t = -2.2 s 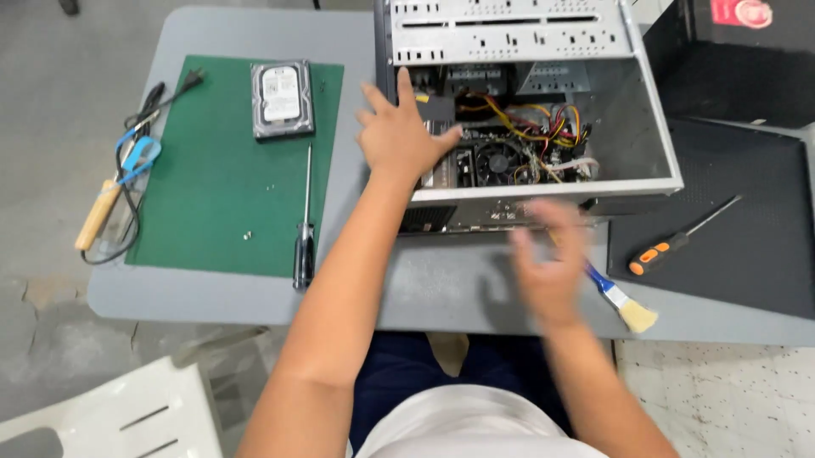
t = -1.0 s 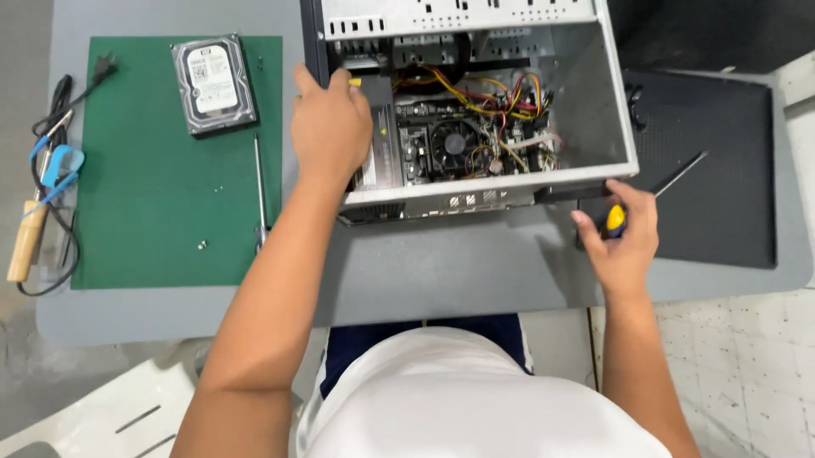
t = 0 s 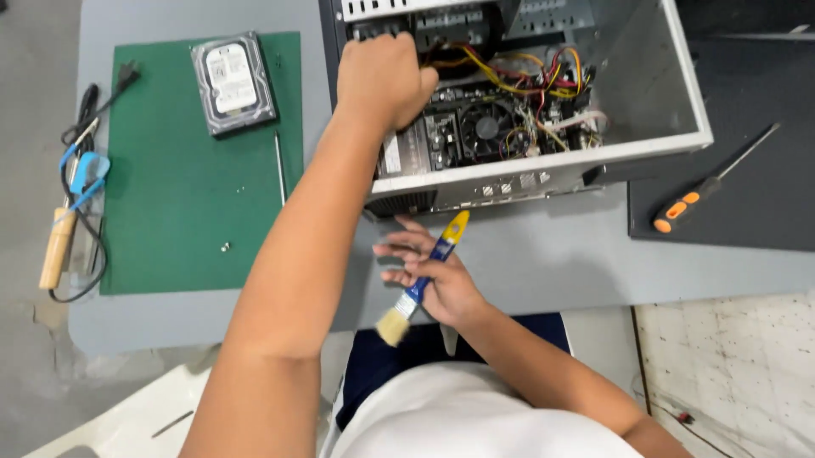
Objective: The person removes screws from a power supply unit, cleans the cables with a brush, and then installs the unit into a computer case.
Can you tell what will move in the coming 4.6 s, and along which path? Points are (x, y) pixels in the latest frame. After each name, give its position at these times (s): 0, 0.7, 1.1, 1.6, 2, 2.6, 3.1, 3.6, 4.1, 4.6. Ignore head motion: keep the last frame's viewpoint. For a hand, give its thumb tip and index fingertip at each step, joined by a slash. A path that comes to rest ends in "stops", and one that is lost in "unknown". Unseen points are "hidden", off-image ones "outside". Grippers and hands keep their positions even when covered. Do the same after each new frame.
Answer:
blue and yellow paintbrush: (423, 279) (423, 275) (426, 281) (426, 281) (429, 283) (440, 302) (434, 293) (702, 201) (674, 159) (663, 167)
orange and black screwdriver: (711, 184) (711, 184) (711, 184) (711, 184) (711, 184) (711, 184) (711, 184) (711, 184) (711, 184) (701, 212)
left hand: (424, 70)/(400, 79) (425, 68)/(398, 79) (421, 65)/(397, 85) (420, 58)/(391, 78) (417, 55)/(391, 82) (416, 55)/(392, 85) (424, 62)/(392, 83) (275, 111)/(288, 95) (227, 252)/(225, 241) (285, 249)/(284, 242)
right hand: (405, 268)/(397, 235) (417, 267)/(420, 256) (420, 269)/(422, 248) (417, 270)/(422, 255) (422, 272)/(426, 255) (427, 295)/(418, 281) (417, 287)/(409, 275) (726, 141)/(724, 152) (729, 112)/(745, 119) (696, 201)/(710, 220)

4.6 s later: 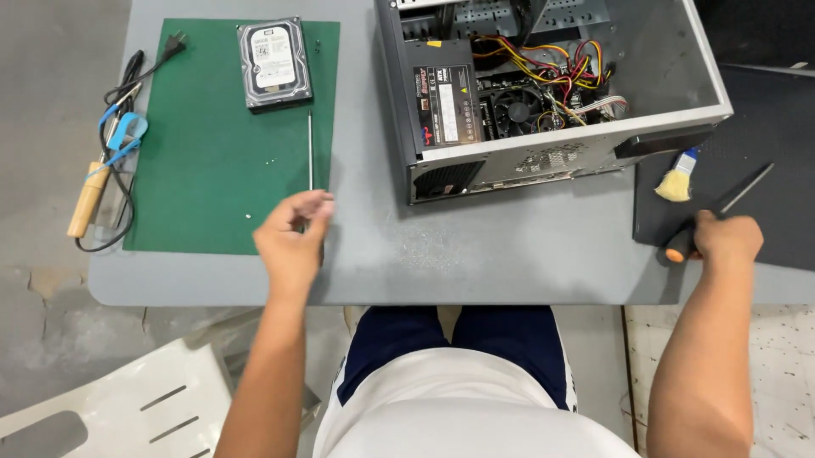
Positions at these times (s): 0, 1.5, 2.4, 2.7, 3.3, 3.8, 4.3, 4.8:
orange and black screwdriver: (713, 216) (648, 247) (189, 169) (191, 179) stops
long screwdriver with dark translucent handle: (311, 184) (311, 184) (314, 198) (365, 256) (430, 329) (444, 331) (457, 314) (500, 234)
small silver screw: hidden hidden hidden hidden (322, 277) (335, 285) (384, 247) (548, 153)
left hand: (326, 205)/(325, 198) (412, 310)/(415, 298) (215, 186)/(213, 184) (234, 205)/(235, 194) (316, 283)/(323, 267) (326, 288)/(341, 280) (381, 274)/(397, 221) (476, 40)/(452, 49)
right hand: (706, 211)/(718, 230) (605, 265)/(641, 233) (330, 244)/(338, 229) (413, 302)/(409, 256) (488, 361)/(485, 326) (502, 357)/(496, 325) (487, 356)/(484, 324) (458, 276)/(464, 259)

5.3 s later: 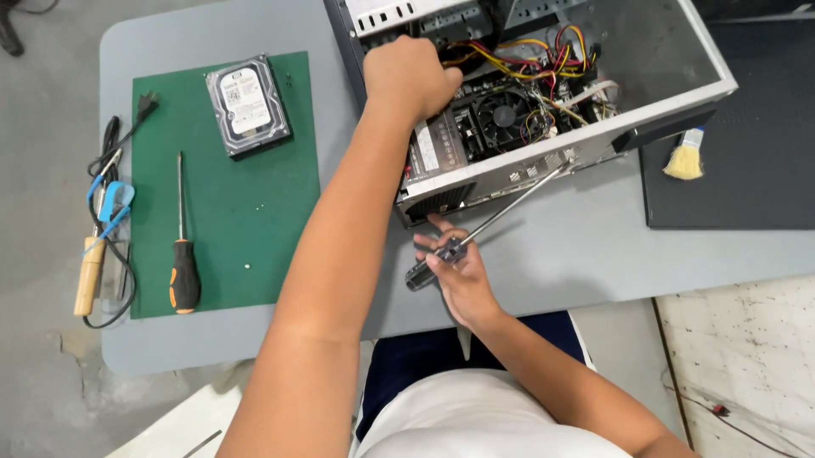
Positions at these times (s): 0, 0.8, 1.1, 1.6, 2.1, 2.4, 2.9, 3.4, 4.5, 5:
long screwdriver with dark translucent handle: (478, 232) (476, 236) (479, 242) (482, 239) (476, 240) (475, 239) (470, 237) (468, 231) (474, 225) (530, 299)
black power supply unit: (430, 137) (423, 136) (422, 136) (417, 136) (418, 138) (416, 138) (414, 139) (414, 137) stops
small silver screw: (567, 164) (525, 198) (535, 208) (520, 213) (505, 212) (501, 215) (479, 207) (476, 198) (484, 186) (478, 230)
left hand: (449, 71)/(422, 86) (433, 48)/(410, 75) (439, 51)/(409, 71) (432, 58)/(404, 72) (432, 57)/(405, 74) (429, 57)/(405, 74) (425, 55)/(402, 71) (423, 54)/(402, 69) (424, 50)/(404, 68) (421, 57)/(403, 65)
right hand: (429, 258)/(441, 248) (432, 260)/(437, 253) (432, 260)/(438, 255) (430, 261)/(436, 256) (429, 261)/(432, 254) (429, 261)/(432, 254) (430, 259)/(431, 255) (427, 257)/(430, 254) (433, 254)/(435, 249) (539, 334)/(543, 317)

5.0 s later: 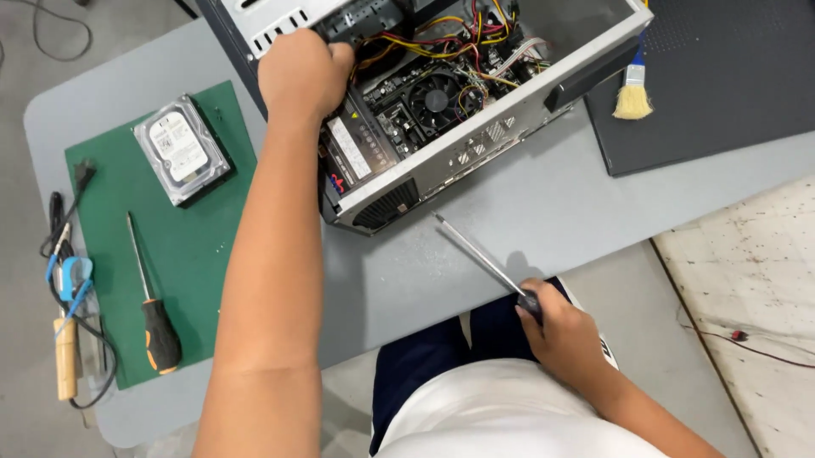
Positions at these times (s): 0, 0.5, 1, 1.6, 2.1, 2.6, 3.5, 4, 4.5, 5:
long screwdriver with dark translucent handle: (502, 276) (491, 264) (492, 265) (493, 263) (482, 289) (476, 289) (488, 285) (488, 286) (488, 283) (491, 281)
small silver screw: (439, 218) (422, 208) stops
right hand: (522, 308)/(523, 289) (512, 292)/(509, 273) (510, 292)/(508, 271) (510, 291)/(507, 269) (482, 330)/(494, 292) (488, 353)/(497, 287) (530, 318)/(527, 323) (510, 330)/(523, 326) (511, 328)/(521, 326) (516, 329)/(535, 322)

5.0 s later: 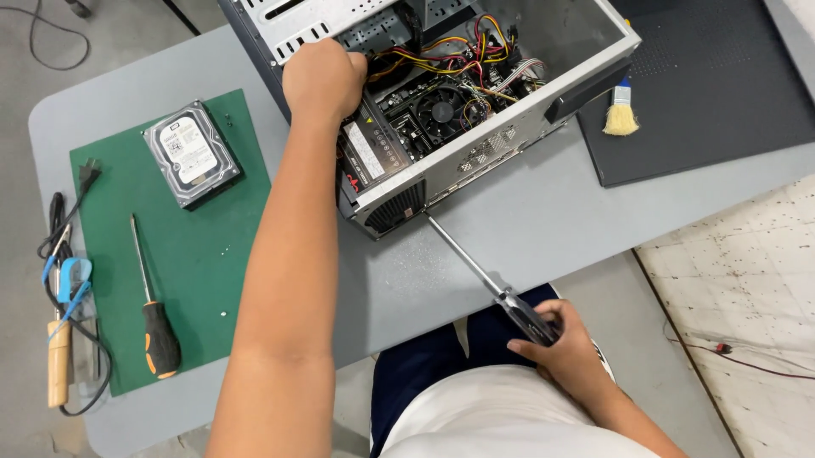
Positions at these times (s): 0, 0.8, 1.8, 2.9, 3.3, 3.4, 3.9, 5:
left hand: (340, 77)/(332, 81) (342, 73)/(334, 83) (368, 77)/(342, 97) (361, 74)/(339, 92) stops
right hand: (519, 334)/(537, 327) (536, 311)/(521, 348) (521, 332)/(543, 312) (528, 323)/(547, 305) (522, 328)/(543, 305) (527, 316)/(547, 299) (532, 325)/(552, 310) (550, 305)/(551, 320)

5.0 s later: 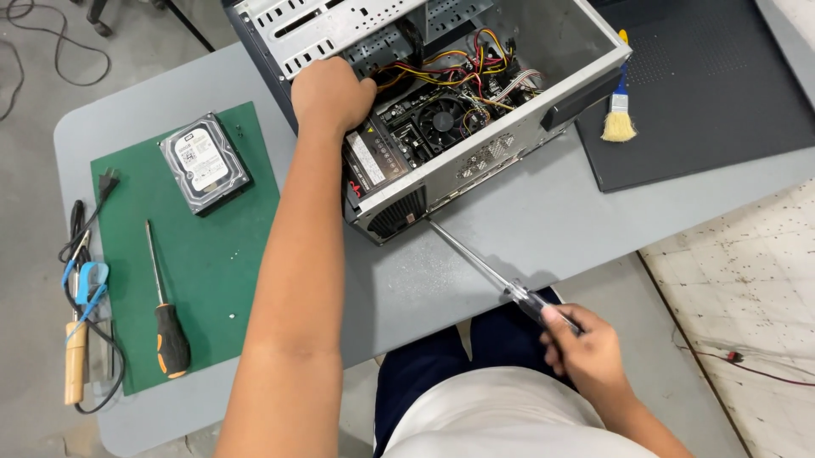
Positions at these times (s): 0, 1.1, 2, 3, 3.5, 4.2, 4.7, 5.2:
long screwdriver with dark translucent handle: (507, 285) (497, 287) (484, 295) (488, 300) (518, 311) (508, 18) (350, 48) (356, 58)
left hand: (362, 84)/(344, 99) (364, 81)/(345, 102) (361, 75)/(350, 106) (376, 82)/(347, 102) (380, 82)/(348, 99) (349, 79)/(349, 95) (352, 73)/(344, 83) (238, 156)/(246, 137)
right hand: (549, 307)/(550, 322) (517, 338)/(532, 312) (505, 324)/(498, 340) (510, 321)/(491, 335) (544, 344)/(525, 347) (480, 89)/(461, 78) (362, 79)/(353, 64) (358, 88)/(346, 81)

